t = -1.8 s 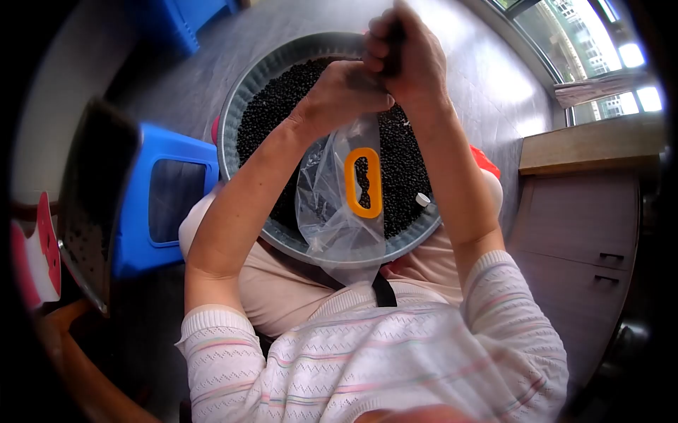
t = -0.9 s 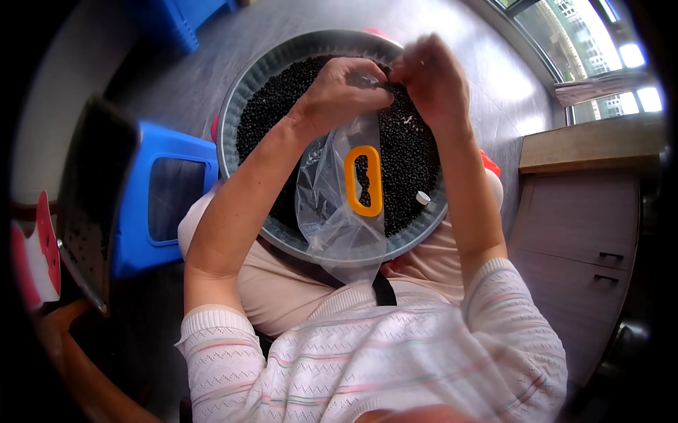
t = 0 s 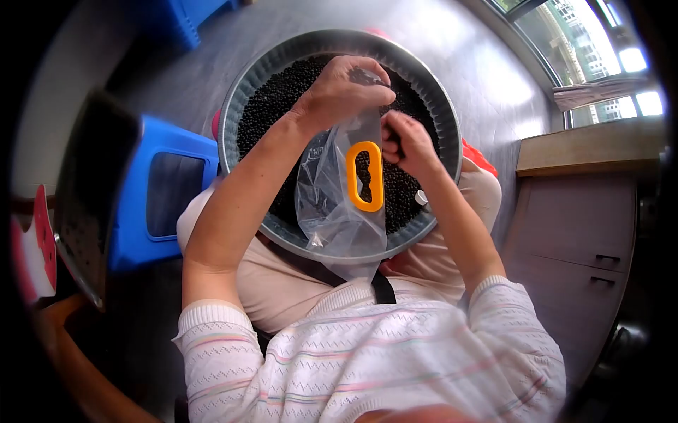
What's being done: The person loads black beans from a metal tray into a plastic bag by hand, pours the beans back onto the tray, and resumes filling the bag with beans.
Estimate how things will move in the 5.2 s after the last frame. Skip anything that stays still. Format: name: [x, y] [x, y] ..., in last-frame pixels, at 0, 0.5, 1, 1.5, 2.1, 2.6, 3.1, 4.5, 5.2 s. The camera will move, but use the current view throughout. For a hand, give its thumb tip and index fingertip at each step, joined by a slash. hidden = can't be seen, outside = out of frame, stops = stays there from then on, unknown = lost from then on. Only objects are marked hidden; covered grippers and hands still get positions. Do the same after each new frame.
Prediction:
right hand: [390, 113]/[384, 124] [415, 8]/[398, 16] [411, 10]/[393, 17] [429, 67]/[412, 63] [363, 161]/[368, 149] [428, 69]/[415, 76] [407, 7]/[391, 15] [353, 152]/[355, 147] [423, 62]/[414, 78]

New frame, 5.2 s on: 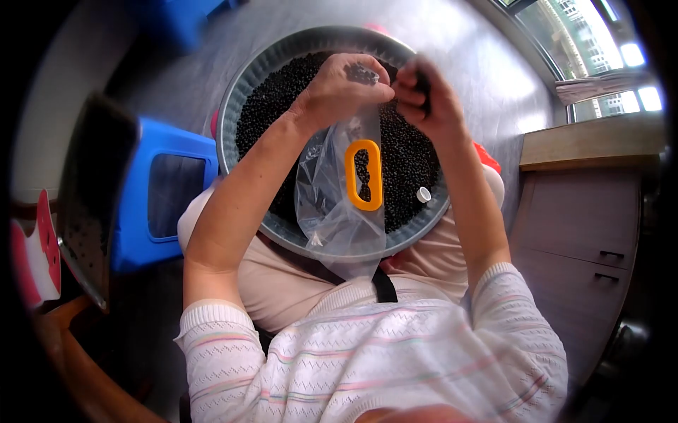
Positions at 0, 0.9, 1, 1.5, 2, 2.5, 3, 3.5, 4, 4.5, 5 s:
left hand: [392, 94]/[386, 90] [387, 100]/[385, 90] [389, 99]/[387, 89] [391, 93]/[388, 85] [391, 94]/[386, 87] [392, 94]/[387, 87] [389, 99]/[387, 85] [390, 100]/[393, 73] [393, 94]/[391, 84] [390, 93]/[387, 86] [391, 94]/[388, 90]
right hand: [421, 56]/[412, 74] [403, 4]/[386, 16] [406, 3]/[386, 14] [413, 107]/[410, 109] [358, 158]/[362, 152] [431, 62]/[418, 67] [404, 4]/[390, 11] [407, 6]/[387, 8] [425, 53]/[406, 45] [347, 123]/[352, 119] [356, 159]/[362, 154]

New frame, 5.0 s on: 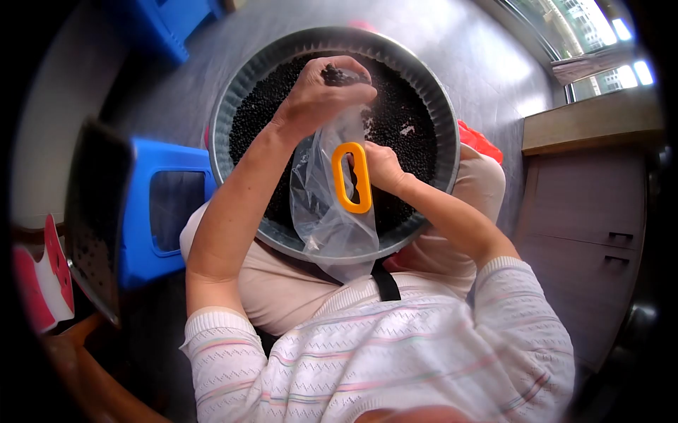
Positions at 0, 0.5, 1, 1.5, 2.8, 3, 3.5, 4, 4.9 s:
right hand: [350, 159]/[355, 154] [415, 24]/[404, 38] [369, 1]/[358, 14] [383, 2]/[365, 8] [388, 87]/[375, 96] [399, 25]/[380, 30] outside/[352, 10] outside/[358, 11] [351, 174]/[355, 165]

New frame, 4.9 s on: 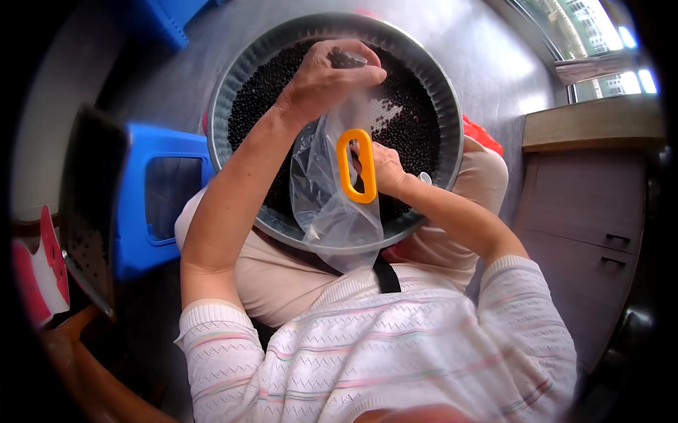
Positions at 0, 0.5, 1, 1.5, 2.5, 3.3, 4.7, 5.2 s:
clear plastic bag with orange handle: [336, 177] [334, 178] [334, 177] [336, 177] [328, 181] [323, 172] [391, 81] [345, 89]
left hand: [380, 76]/[375, 72] [381, 77]/[377, 71] [380, 79]/[377, 68] [380, 81]/[376, 67] [357, 35]/[364, 51] [303, 48]/[312, 60] [284, 120]/[282, 135] [269, 111]/[263, 129]
right hand: [352, 162]/[357, 154] [405, 59]/[399, 81] outside outside [384, 117]/[367, 140] [386, 89]/[389, 128] [501, 24]/[488, 10] outside/[456, 0]

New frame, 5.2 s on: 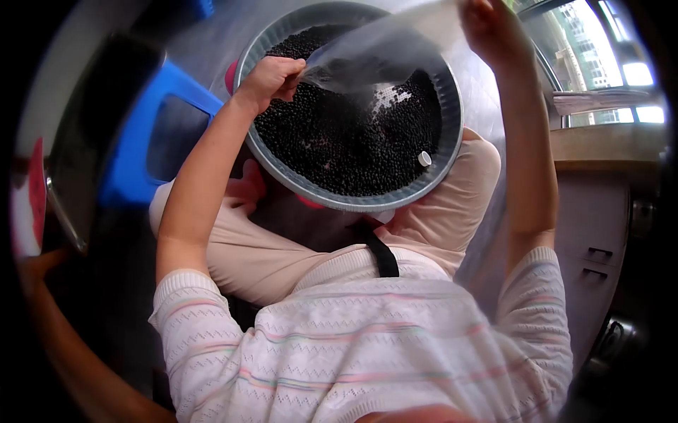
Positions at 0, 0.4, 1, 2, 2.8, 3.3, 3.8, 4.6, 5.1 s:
clear plastic bag with orange handle: [383, 51] [393, 52] [452, 123] [436, 104] [464, 115] [464, 110] [389, 111] [329, 101] [333, 95]
round metal tray of black beans: [349, 106] [352, 106] [348, 106] [333, 113] stops
left hand: [304, 63]/[295, 77] [270, 63]/[272, 48] [254, 111]/[252, 106] [223, 127]/[220, 115] [384, 85]/[369, 69] [369, 112]/[350, 91] [302, 64]/[300, 59] [369, 14]/[380, 22] [379, 21]/[388, 25]
right hand: outside/[482, 1] outside [516, 60]/[501, 60] [494, 34]/[476, 40] [534, 68]/[513, 68] [527, 49]/[502, 38] [416, 14]/[392, 30] [401, 55]/[396, 62] [358, 84]/[363, 83]

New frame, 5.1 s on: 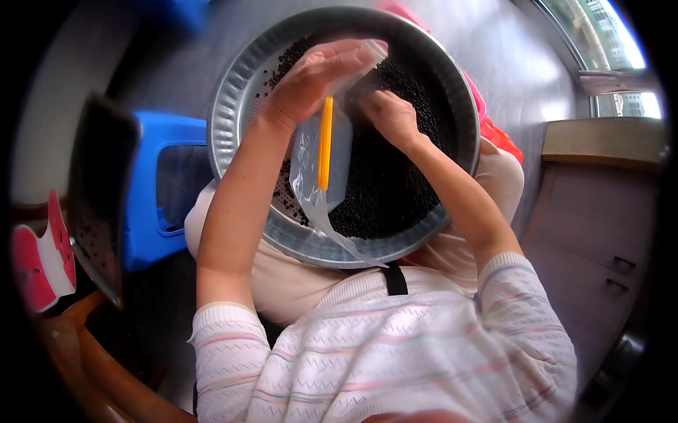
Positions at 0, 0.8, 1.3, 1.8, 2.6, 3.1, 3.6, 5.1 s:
clear plastic bag with orange handle: [322, 164] [344, 187] [349, 190] [348, 191] [333, 182] [335, 174] [321, 174] [298, 185]
left hand: [365, 58]/[383, 48] [401, 93]/[398, 70] [398, 96]/[395, 74] [394, 98]/[391, 74] [370, 80]/[377, 59] [358, 79]/[359, 59] [321, 51]/[329, 47] [308, 50]/[324, 53]
right hand: [364, 106]/[370, 102] outside outside/[411, 12] outside/[402, 12] [391, 84]/[388, 76] [370, 107]/[378, 111] [376, 126]/[376, 114] [277, 173]/[305, 189]

